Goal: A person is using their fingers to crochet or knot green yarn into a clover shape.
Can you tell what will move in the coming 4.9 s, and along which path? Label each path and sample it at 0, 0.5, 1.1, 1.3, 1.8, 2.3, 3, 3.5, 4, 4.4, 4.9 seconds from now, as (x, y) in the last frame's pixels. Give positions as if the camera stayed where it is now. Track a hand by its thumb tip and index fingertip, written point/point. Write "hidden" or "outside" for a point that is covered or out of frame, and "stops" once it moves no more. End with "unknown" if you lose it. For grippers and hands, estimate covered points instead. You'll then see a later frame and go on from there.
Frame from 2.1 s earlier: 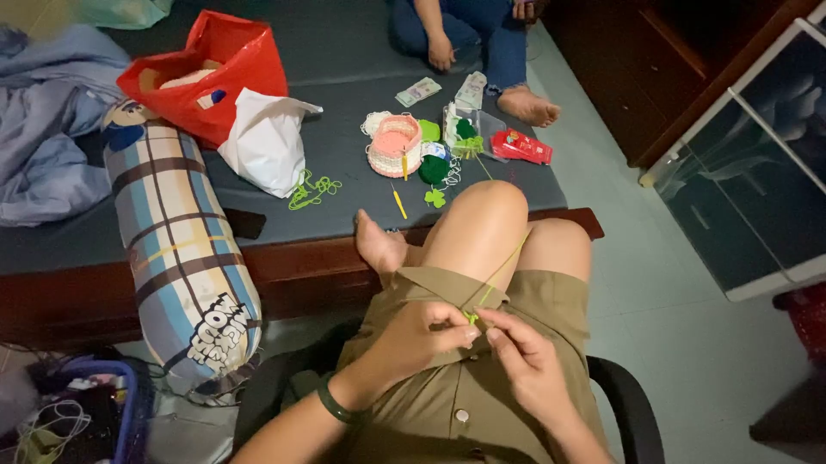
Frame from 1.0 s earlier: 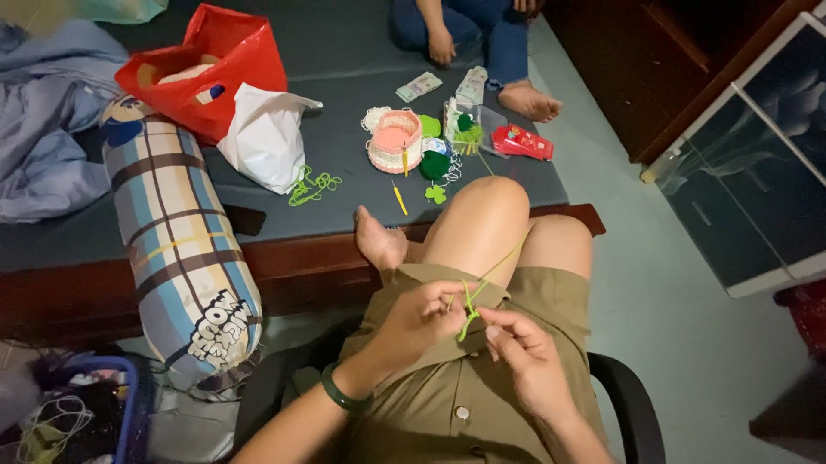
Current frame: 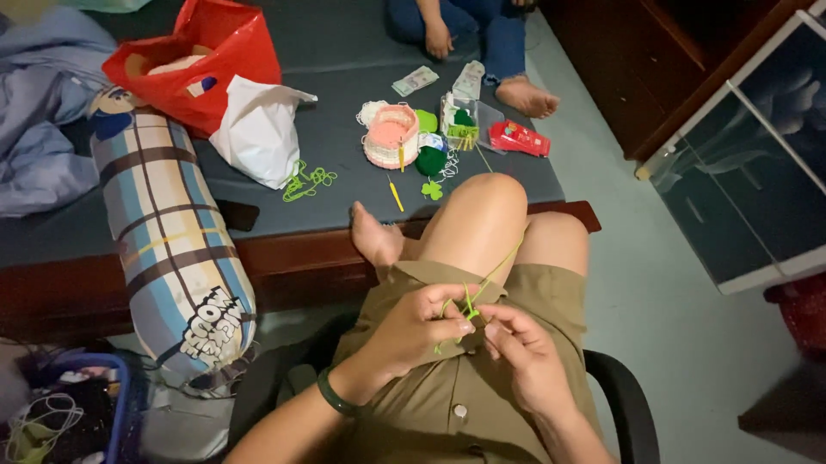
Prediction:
left hand: (470, 326)/(479, 290) (458, 329)/(478, 298) (453, 329)/(473, 295) (454, 329)/(469, 308) (451, 331)/(470, 304) (461, 321)/(466, 293) (456, 322)/(479, 296) (455, 327)/(472, 298) (452, 330)/(470, 296) (453, 329)/(471, 293) (458, 331)/(467, 306)
right hand: (492, 328)/(480, 311) (506, 337)/(479, 329) (506, 337)/(475, 321) (502, 339)/(475, 319) (498, 340)/(474, 318) (489, 330)/(475, 315) (493, 327)/(478, 314) (507, 344)/(477, 326) (510, 337)/(477, 320) (511, 344)/(477, 320) (515, 350)/(473, 319)

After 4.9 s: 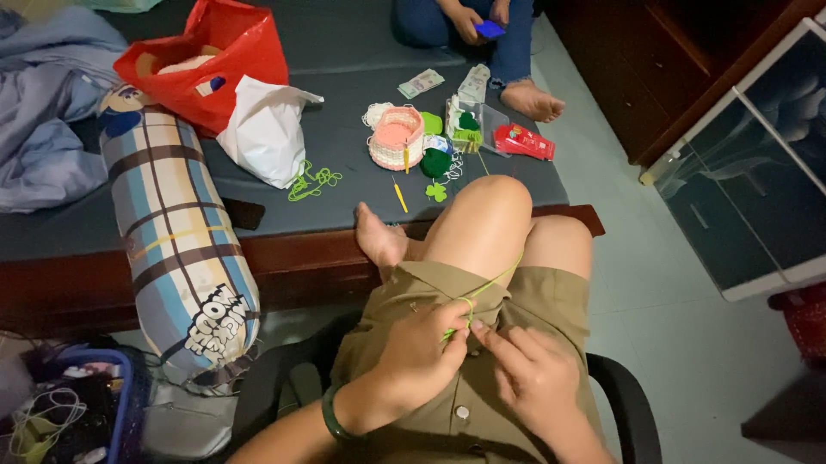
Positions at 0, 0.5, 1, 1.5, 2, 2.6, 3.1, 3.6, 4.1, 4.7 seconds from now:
light green yarn crochet piece: (467, 320) (471, 316) (471, 317) (469, 322) (472, 321) (471, 322) (465, 317) (456, 301) (454, 300) (461, 307)
crochet hook with orange-brown handle: hidden hidden hidden hidden hidden hidden hidden (522, 315) (488, 319) (484, 321)
left hand: (460, 334)/(470, 309) (459, 330)/(461, 335) (464, 329)/(470, 312) (467, 332)/(474, 305) (472, 329)/(473, 305) (467, 330)/(471, 302) (461, 324)/(466, 298) (456, 307)/(465, 281) (454, 306)/(459, 277) (461, 314)/(465, 303)
right hand: (518, 354)/(476, 323) (511, 350)/(481, 331) (502, 344)/(483, 331) (493, 338)/(478, 319) (493, 338)/(481, 321) (492, 338)/(491, 318) (496, 335)/(496, 315) (554, 349)/(514, 349) (492, 334)/(485, 328) (497, 333)/(482, 327)

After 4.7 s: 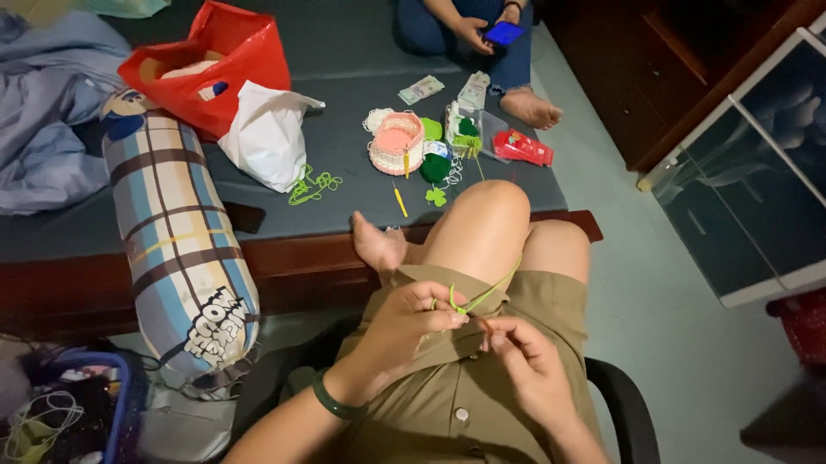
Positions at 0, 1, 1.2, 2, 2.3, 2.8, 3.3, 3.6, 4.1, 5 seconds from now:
left hand: (461, 317)/(465, 306) (467, 321)/(467, 319) (467, 322)/(468, 320) (469, 323)/(472, 320) (470, 325)/(474, 320) (467, 326)/(467, 324) (469, 328)/(468, 325) (471, 324)/(477, 317) (463, 328)/(476, 303) (461, 324)/(467, 303)
right hand: (497, 337)/(482, 331) (494, 337)/(486, 329) (494, 337)/(485, 329) (494, 337)/(486, 328) (494, 338)/(484, 330) (493, 337)/(485, 328) (488, 343)/(489, 319) (489, 339)/(481, 317) (501, 345)/(479, 329) (512, 349)/(481, 321)

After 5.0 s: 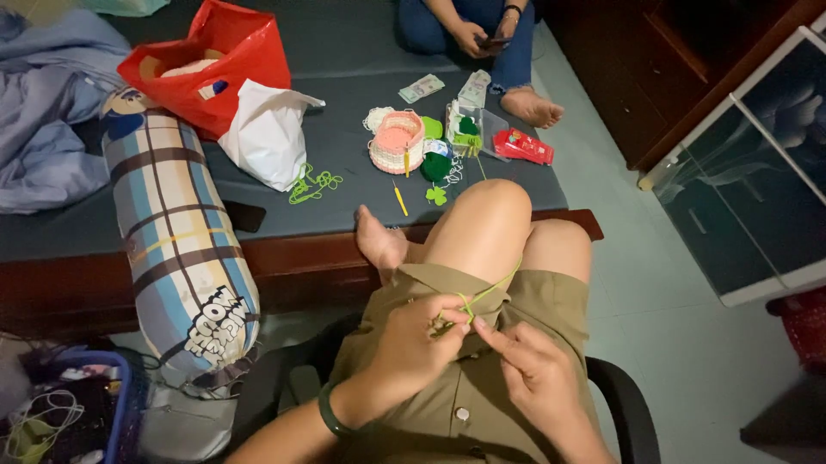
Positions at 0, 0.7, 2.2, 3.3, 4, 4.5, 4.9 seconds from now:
left hand: (460, 325)/(467, 304) (464, 321)/(468, 306) (463, 318)/(469, 306) (462, 317)/(469, 305) (470, 328)/(467, 336) (477, 329)/(478, 289) (475, 336)/(482, 295)
right hand: (512, 350)/(481, 323) (497, 344)/(480, 319) (504, 346)/(478, 326) (499, 349)/(478, 329) (496, 344)/(483, 332) (497, 338)/(488, 324) (505, 344)/(485, 325)

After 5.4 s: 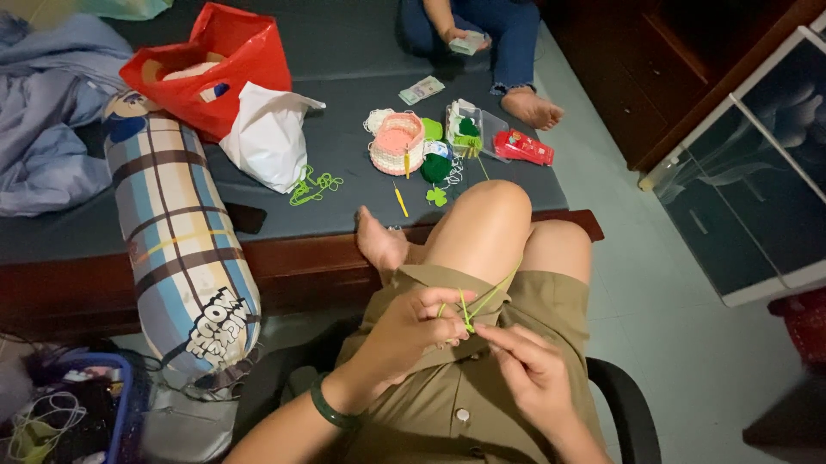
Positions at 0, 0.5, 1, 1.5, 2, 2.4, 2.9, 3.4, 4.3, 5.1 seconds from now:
left hand: (462, 323)/(477, 297) (466, 331)/(480, 307) (455, 336)/(479, 308) (457, 337)/(475, 311) (463, 334)/(472, 315) (462, 330)/(473, 326) (463, 331)/(469, 323) (462, 332)/(461, 339) (458, 321)/(470, 306) (457, 318)/(468, 306)
right hand: (495, 347)/(476, 329) (494, 343)/(479, 325) (505, 347)/(481, 333) (520, 347)/(482, 332) (527, 351)/(482, 329) (532, 350)/(483, 326) (521, 346)/(482, 327) (511, 344)/(483, 326) (499, 347)/(481, 331) (506, 348)/(479, 330)

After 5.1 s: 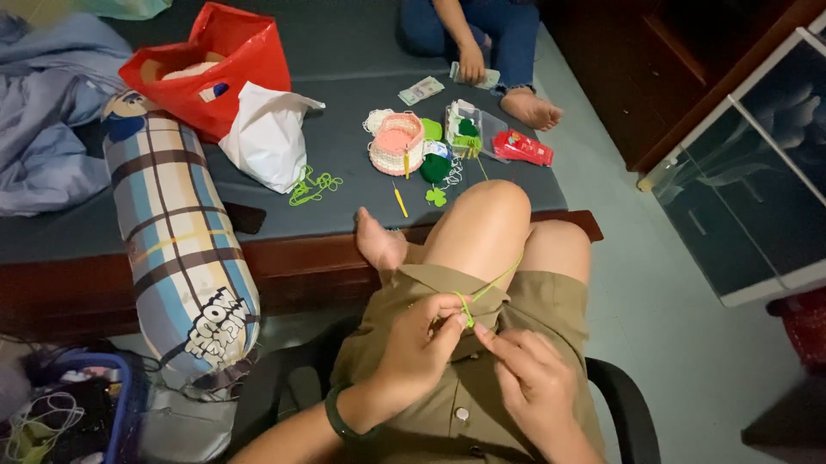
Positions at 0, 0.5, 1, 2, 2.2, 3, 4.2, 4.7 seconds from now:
left hand: (456, 319)/(467, 306) (459, 324)/(468, 317) (465, 329)/(475, 308) (465, 332)/(478, 301) (463, 329)/(478, 303) (457, 329)/(480, 312) (472, 329)/(483, 317) (479, 336)/(491, 314)

